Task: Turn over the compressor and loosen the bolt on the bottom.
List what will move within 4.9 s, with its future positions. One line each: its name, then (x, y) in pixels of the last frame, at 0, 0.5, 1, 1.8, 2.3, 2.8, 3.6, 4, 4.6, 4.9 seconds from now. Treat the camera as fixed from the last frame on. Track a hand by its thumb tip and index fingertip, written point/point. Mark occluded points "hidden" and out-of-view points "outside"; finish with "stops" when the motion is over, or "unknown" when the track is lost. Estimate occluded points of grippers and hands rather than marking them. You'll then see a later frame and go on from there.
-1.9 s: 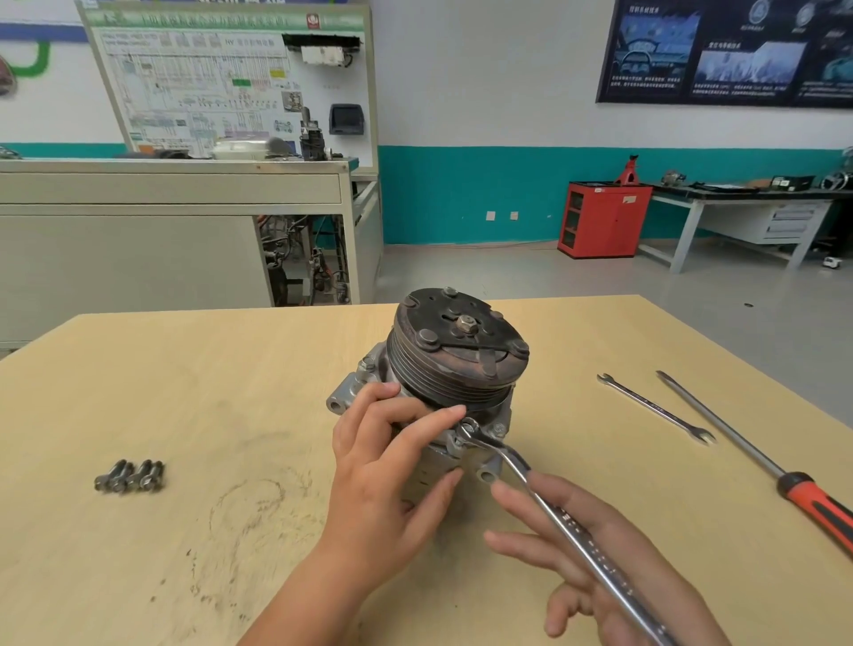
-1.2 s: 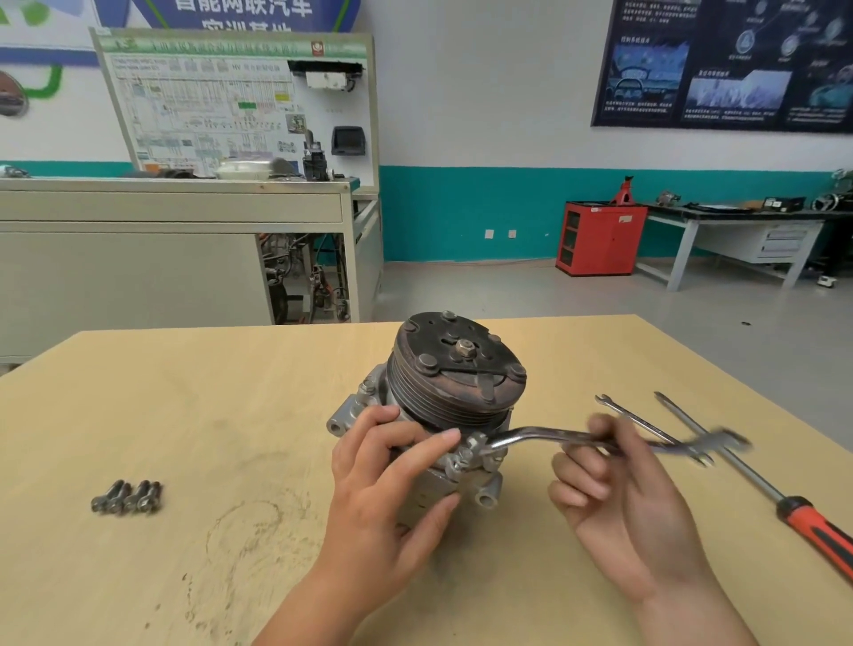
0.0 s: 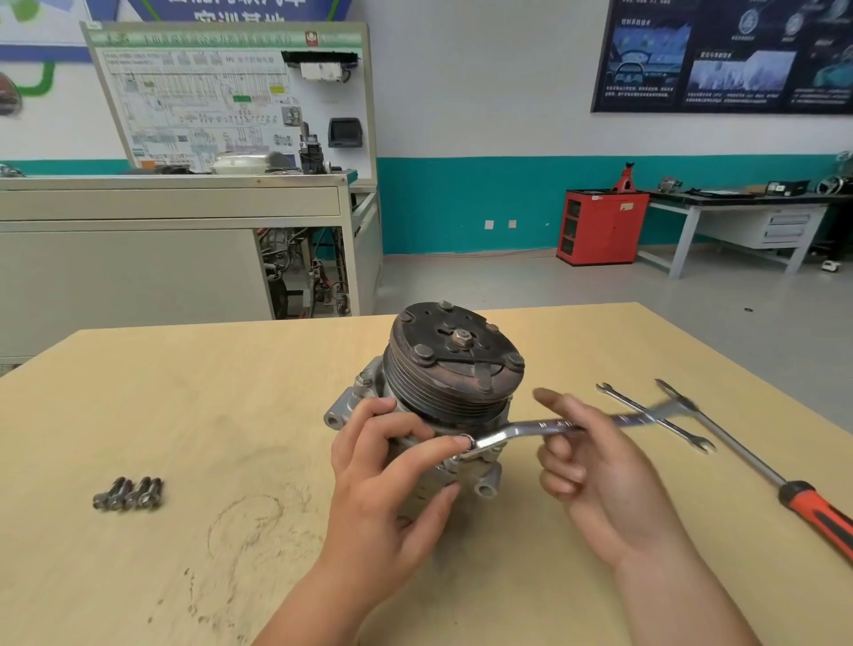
long offset ring wrench: (576, 425) (642, 516) (599, 531) (589, 554) (592, 443) (675, 518) (607, 466) (622, 420) (565, 557) (628, 537)
left hand: (452, 473)/(457, 431) (451, 475)/(439, 408) (451, 471)/(453, 418) (451, 475)/(432, 398) (452, 473)/(451, 427) (451, 475)/(433, 403) (452, 474)/(454, 422) (451, 474)/(439, 406) (452, 473)/(446, 408) (452, 471)/(457, 420)
right hand: (579, 425)/(533, 412) (636, 462)/(561, 429) (690, 600)/(509, 491) (680, 580)/(580, 511) (608, 417)/(553, 422) (654, 468)/(573, 455) (583, 440)/(558, 431) (639, 386)/(620, 396) outside/(532, 532) (661, 545)/(528, 493)

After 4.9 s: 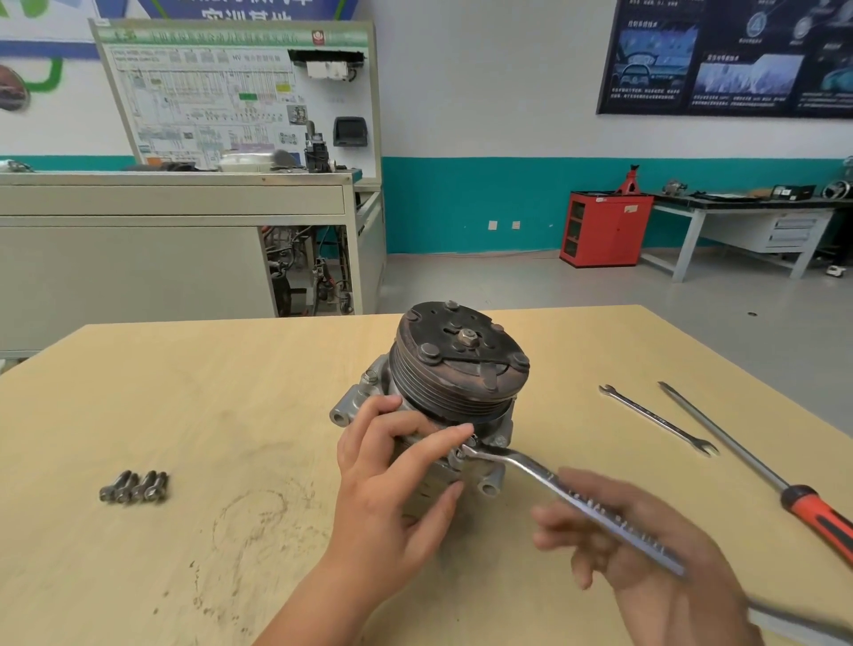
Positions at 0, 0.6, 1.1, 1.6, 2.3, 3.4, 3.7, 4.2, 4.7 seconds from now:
long offset ring wrench: (633, 535) (676, 510) (576, 549) (571, 418) (574, 556) (653, 530) (583, 549) (618, 462) (666, 492)
left hand: (457, 469)/(462, 419) (456, 474)/(442, 403) (457, 471)/(447, 405) (457, 469)/(463, 429) (458, 470)/(452, 408) (454, 471)/(446, 402) (456, 469)/(452, 411) (455, 465)/(463, 423) (454, 473)/(441, 406)
right hand: (667, 544)/(533, 492) (637, 494)/(586, 448) (564, 628)/(550, 481) (563, 400)/(527, 392) outside/(491, 554) (611, 487)/(567, 451) (551, 521)/(517, 462) (658, 409)/(557, 437) (627, 448)/(552, 439)

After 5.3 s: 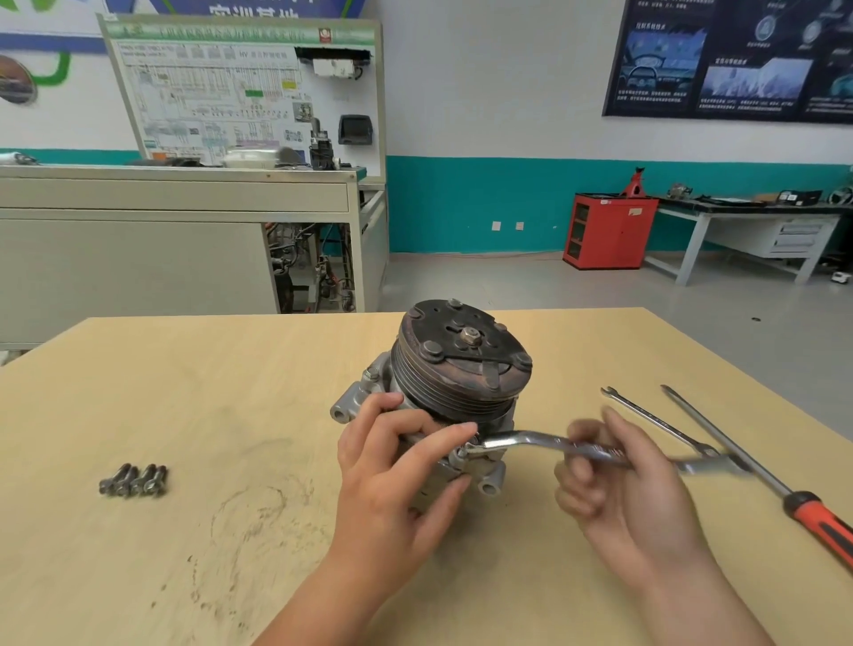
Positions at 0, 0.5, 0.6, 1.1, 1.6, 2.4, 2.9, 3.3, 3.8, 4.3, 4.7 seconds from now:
long offset ring wrench: (608, 456) (673, 459) (627, 464) (607, 463) (607, 463) (583, 473) (710, 498) (667, 504) (582, 517) (625, 416) (555, 526)
left hand: (464, 463)/(463, 416) (492, 482)/(480, 459) (590, 576)/(604, 569) (495, 479)/(481, 461) (470, 453)/(466, 449) (662, 593)/(679, 611) (499, 448)/(501, 439) (470, 444)/(460, 418) (470, 459)/(475, 418) (475, 458)/(460, 416) (477, 461)/(463, 407)
right hand: (603, 409)/(562, 440) (636, 450)/(619, 451) (609, 464)/(588, 449) (554, 448)/(543, 446) (445, 441)/(457, 442) (566, 463)/(581, 430) (639, 470)/(663, 485) unknown

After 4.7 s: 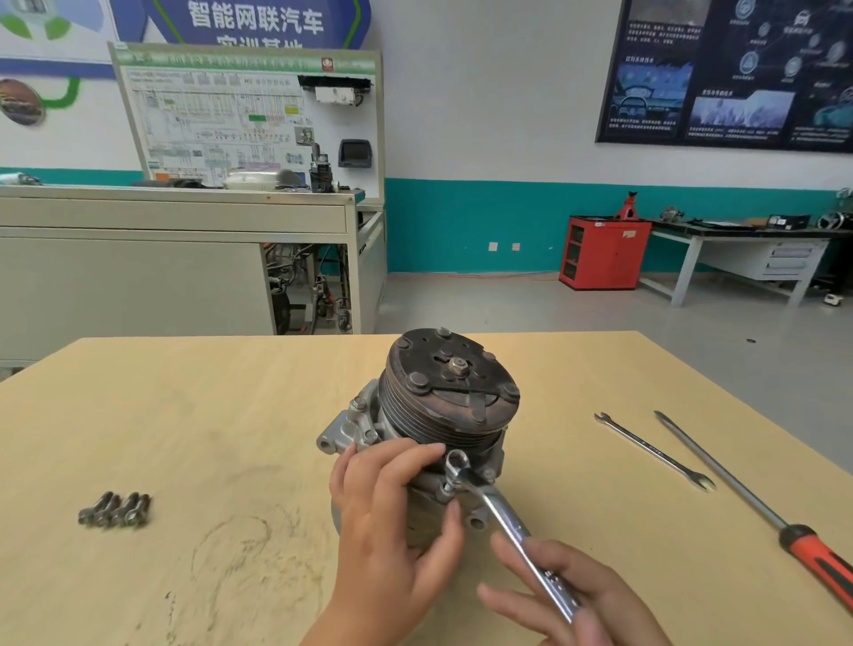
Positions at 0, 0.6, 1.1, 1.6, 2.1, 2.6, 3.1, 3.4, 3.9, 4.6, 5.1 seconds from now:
long offset ring wrench: (540, 570) (627, 532) (572, 460) (570, 563) (576, 553) (649, 483) (559, 575) (550, 575) (558, 450) (606, 500) (600, 507)
left hand: (464, 497)/(450, 440) (457, 496)/(461, 445) (459, 496)/(471, 454) (458, 500)/(455, 442) (457, 498)/(465, 448) (459, 495)/(451, 434) (460, 497)/(453, 437) (457, 497)/(462, 435) (456, 498)/(464, 462) unknown
right hand: outside (678, 567)/(557, 508) (582, 424)/(536, 415) (496, 632)/(524, 587) outside/(521, 550) (602, 445)/(579, 422) outside/(508, 588) (503, 627)/outside (549, 400)/(529, 421) (590, 479)/(561, 457) (495, 498)/(493, 484)

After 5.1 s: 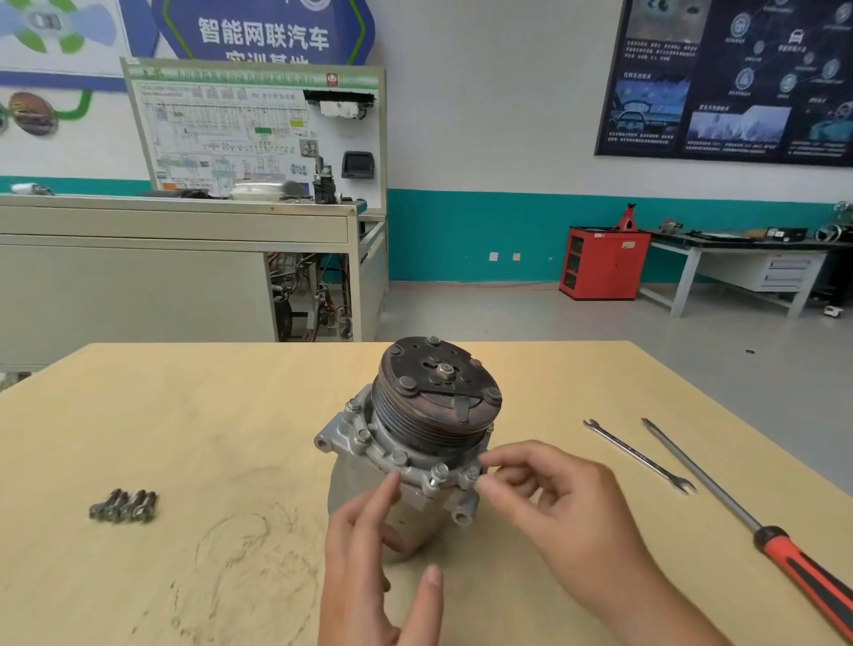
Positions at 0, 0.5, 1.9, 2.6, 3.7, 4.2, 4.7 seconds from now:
metal compressor with black pulley: (413, 445) (413, 445) (413, 445) (413, 445) (424, 433) (420, 430) (419, 428)
long offset ring wrench: (584, 507) (573, 513) (573, 513) (573, 513) hidden hidden (517, 570)
short hex bolt: (439, 474) (444, 467) (78, 568) (64, 558) stops
left hand: (457, 592)/(452, 482) (478, 569)/(448, 461) (116, 588)/(73, 542) (16, 588)/(21, 510) (424, 466)/(375, 381) (413, 465)/(360, 383) (424, 491)/(414, 459)
right hand: (476, 490)/(475, 478) (433, 481)/(421, 472) (81, 553)/(88, 544) outside/(62, 638) unknown

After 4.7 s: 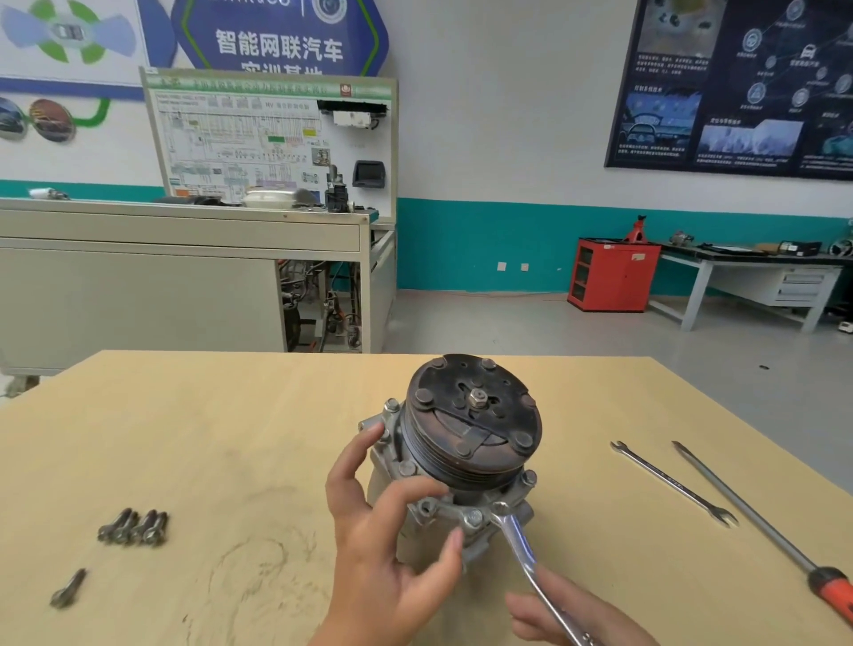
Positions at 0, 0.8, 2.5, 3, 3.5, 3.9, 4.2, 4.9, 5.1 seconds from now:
long offset ring wrench: (560, 617) (506, 598) hidden (644, 517) (564, 610) (538, 631) (625, 568) hidden hidden
left hand: (459, 527)/(450, 493) (481, 533)/(481, 496) (485, 530)/(471, 500) (474, 531)/(474, 501) (479, 529)/(470, 513) (475, 529)/(459, 494) (465, 534)/(468, 502) (475, 539)/(404, 419) (471, 535)/(408, 419)
right hand: (498, 570)/(497, 623) (447, 591)/(457, 582) unknown

